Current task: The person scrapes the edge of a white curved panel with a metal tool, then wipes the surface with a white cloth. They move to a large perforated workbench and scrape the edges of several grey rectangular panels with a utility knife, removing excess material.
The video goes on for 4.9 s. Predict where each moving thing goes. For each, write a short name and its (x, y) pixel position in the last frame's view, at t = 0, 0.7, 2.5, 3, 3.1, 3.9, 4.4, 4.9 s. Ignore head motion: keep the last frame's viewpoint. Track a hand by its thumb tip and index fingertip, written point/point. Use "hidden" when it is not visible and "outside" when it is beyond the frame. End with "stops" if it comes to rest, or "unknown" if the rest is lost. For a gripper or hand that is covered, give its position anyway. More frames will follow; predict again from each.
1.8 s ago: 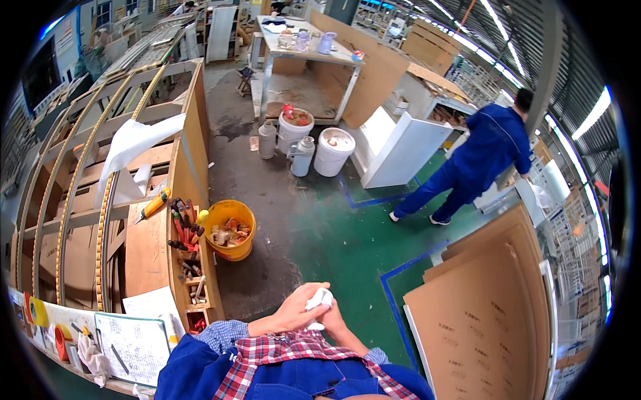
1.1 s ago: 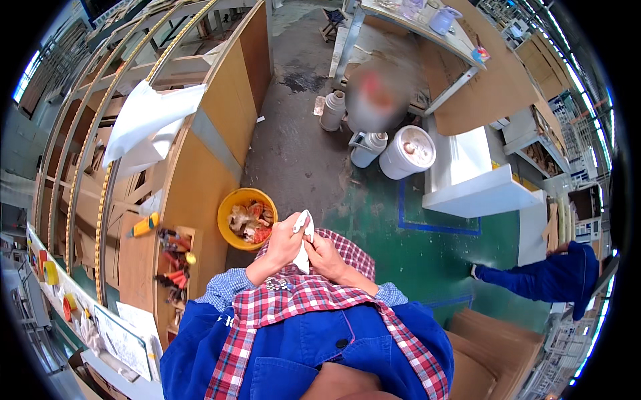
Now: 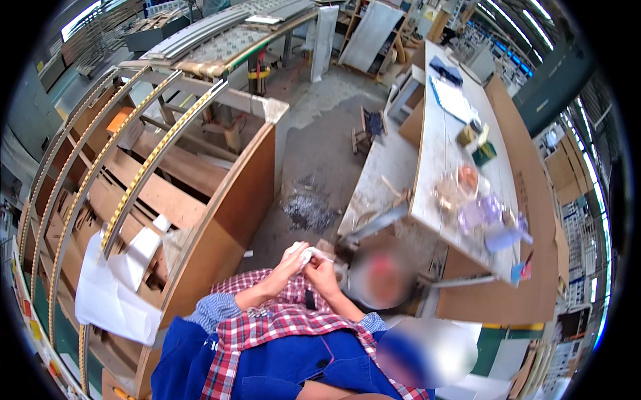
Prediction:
white cloth: (303, 255) (300, 113) outside outside outside outside (303, 6) (304, 8)
long grey grooved panel: (205, 28) (205, 28) (205, 28) (205, 28) (205, 28) (205, 28) (291, 12) (293, 11)
left hand: (299, 260)/(305, 245) (293, 110)/(296, 112) unknown
right hand: (299, 263)/(300, 254) (303, 115)/(297, 117) outside outside outside outside (300, 6)/(302, 7) (302, 7)/(304, 9)

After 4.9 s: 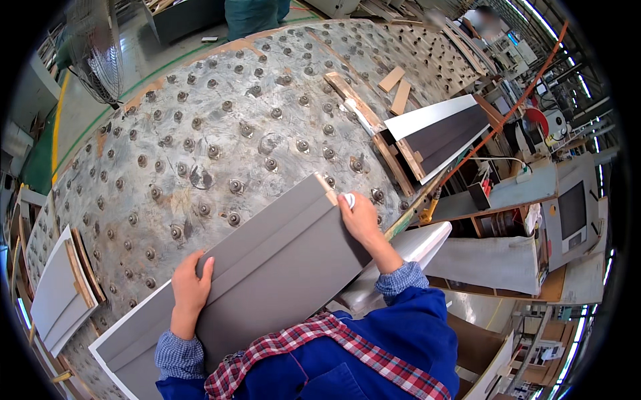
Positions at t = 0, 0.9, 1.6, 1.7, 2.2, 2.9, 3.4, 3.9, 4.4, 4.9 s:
white cloth: (348, 200) (328, 224) (328, 216) (330, 216) (367, 210) (364, 211) (363, 211) (353, 225) (330, 238) (340, 235)
long grey grooved panel: (255, 280) (247, 288) (239, 278) (242, 279) (207, 311) (187, 314) (217, 307) (231, 303) (228, 300) (217, 316)
left hand: (211, 261)/(203, 253) (187, 263)/(185, 264) (191, 260)/(184, 263) (197, 262)/(186, 263) (209, 257)/(204, 265) (218, 252)/(214, 260) (209, 262)/(204, 263) (202, 267)/(196, 266) (183, 277)/(181, 275) (197, 273)/(183, 277)
right hand: (340, 197)/(347, 203) (322, 222)/(325, 220) (325, 218)/(329, 219) (326, 218)/(331, 218) (350, 213)/(353, 214) (351, 200)/(354, 203) (349, 215)/(351, 217) (341, 225)/(343, 229) (323, 238)/(324, 238) (318, 243)/(328, 227)

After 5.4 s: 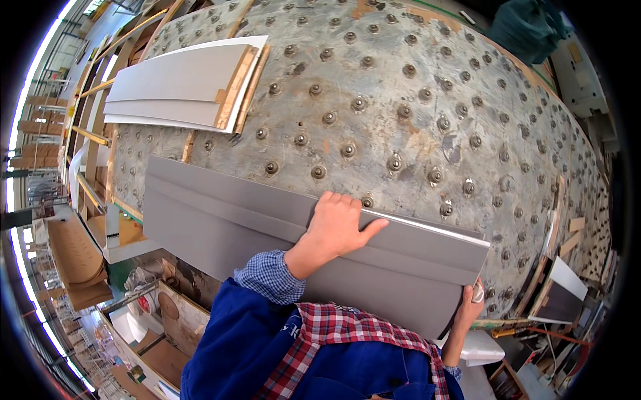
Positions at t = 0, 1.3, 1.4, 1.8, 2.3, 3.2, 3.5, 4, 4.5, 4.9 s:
white cloth: (478, 292) (452, 324) (451, 322) (500, 266) (512, 267) stops
long grey grooved panel: (306, 245) (320, 272) (320, 272) (339, 264) (333, 261) (338, 252) (338, 255) (347, 240) (389, 234) (389, 234)
metal utility knife blade: hidden (476, 251) (476, 251) (476, 251) (477, 242) (474, 347) (414, 354) (403, 327) (402, 357) (401, 388)
white foam-wrapped panel: (479, 348) (479, 348) (479, 348) (479, 348) (479, 348) (479, 348) (479, 348) (479, 348) (479, 348) (449, 360)
left hand: (381, 224)/(353, 213) (364, 252)/(348, 233) (362, 251)/(346, 233) (365, 233)/(348, 217) (358, 218)/(347, 200) (334, 325)/(354, 325) (306, 296)/(327, 284) (320, 229)/(324, 194) (407, 337)/(425, 332) (454, 349)/(465, 331)
right hand: (467, 286)/(476, 277) (442, 315)/(453, 309) (445, 314)/(453, 307) (495, 263)/(502, 267) (471, 252)/(478, 256) (472, 335)/(480, 328) (409, 344)/(417, 343) (401, 316)/(396, 314) (404, 347)/(401, 344) (404, 380)/(400, 379)

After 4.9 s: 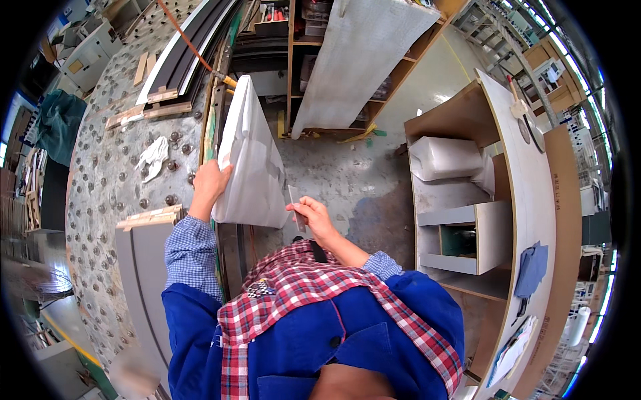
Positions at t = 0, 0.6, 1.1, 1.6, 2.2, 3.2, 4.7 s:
long grey grooved panel: (145, 300) (145, 300) (145, 300) (145, 300) (145, 300) (145, 300) (179, 312)
metal utility knife blade: (296, 207) (351, 117) (383, 57) (414, 54) hidden (142, 249) (125, 297)
white foam-wrapped panel: (245, 165) (298, 109) (319, 87) (356, 81) (357, 65) (318, 122) (318, 122)
left hand: (234, 166)/(216, 165) (310, 103)/(293, 112) (278, 76)/(268, 57) (314, 77)/(308, 63) (320, 51)/(315, 39) (125, 269)/(109, 273) (145, 384)/(123, 379)
right hand: (294, 204)/(295, 210) (347, 125)/(342, 122) (385, 64)/(381, 68) (414, 60)/(410, 62) (424, 50)/(420, 48) (155, 235)/(150, 231) (144, 269)/(135, 264)

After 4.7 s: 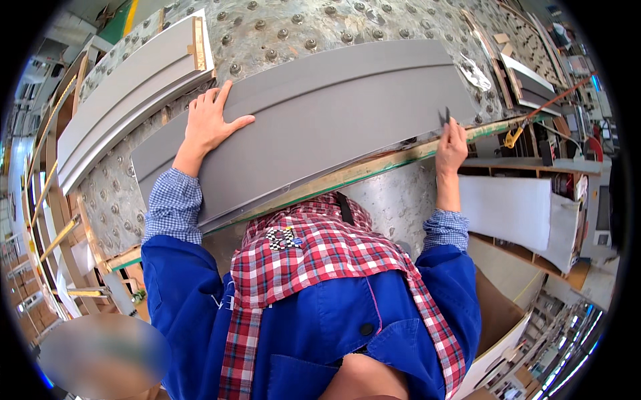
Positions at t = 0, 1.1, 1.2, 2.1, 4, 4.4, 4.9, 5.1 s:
metal utility knife blade: (445, 119) (391, 134) (329, 157) (307, 165) (390, 131) (461, 111) (428, 118) (481, 107)
left hand: (249, 118)/(228, 80) (258, 115)/(235, 83) (258, 116)/(235, 83) (260, 115)/(237, 84) (328, 94)/(307, 59) (327, 88)/(309, 59) stops
right hand: (445, 125)/(448, 116) (393, 143)/(394, 132) (336, 169)/(333, 155) (317, 178)/(312, 168) (396, 143)/(397, 131) (458, 122)/(458, 114) (435, 129)/(435, 120) (477, 113)/(479, 109)

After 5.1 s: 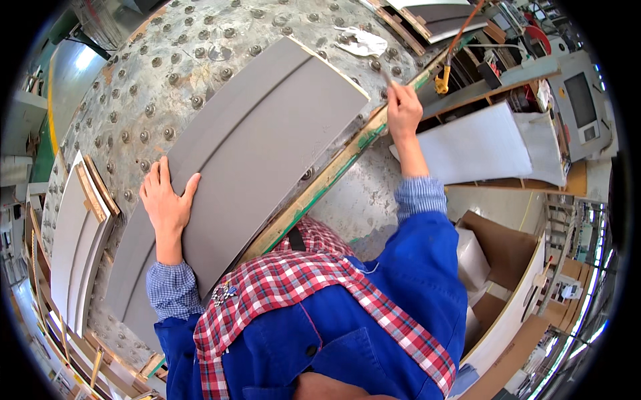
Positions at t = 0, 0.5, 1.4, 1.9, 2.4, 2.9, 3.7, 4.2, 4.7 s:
metal utility knife blade: (387, 80) (255, 216) (392, 88) (390, 89) (370, 99) (400, 105) (402, 134) (394, 143) (390, 142)
left hand: (194, 173)/(163, 154) (194, 175)/(163, 157) (189, 179)/(161, 159) (190, 182)/(162, 161) (186, 182)/(160, 161) (275, 166)/(255, 126) (355, 117)/(363, 114) stops
right hand: (386, 90)/(386, 84) (279, 216)/(268, 205) (384, 102)/(382, 95) (392, 98)/(388, 92) (376, 109)/(372, 99) (405, 113)/(405, 107) (403, 141)/(406, 135) (395, 149)/(397, 142) (392, 148)/(393, 141)

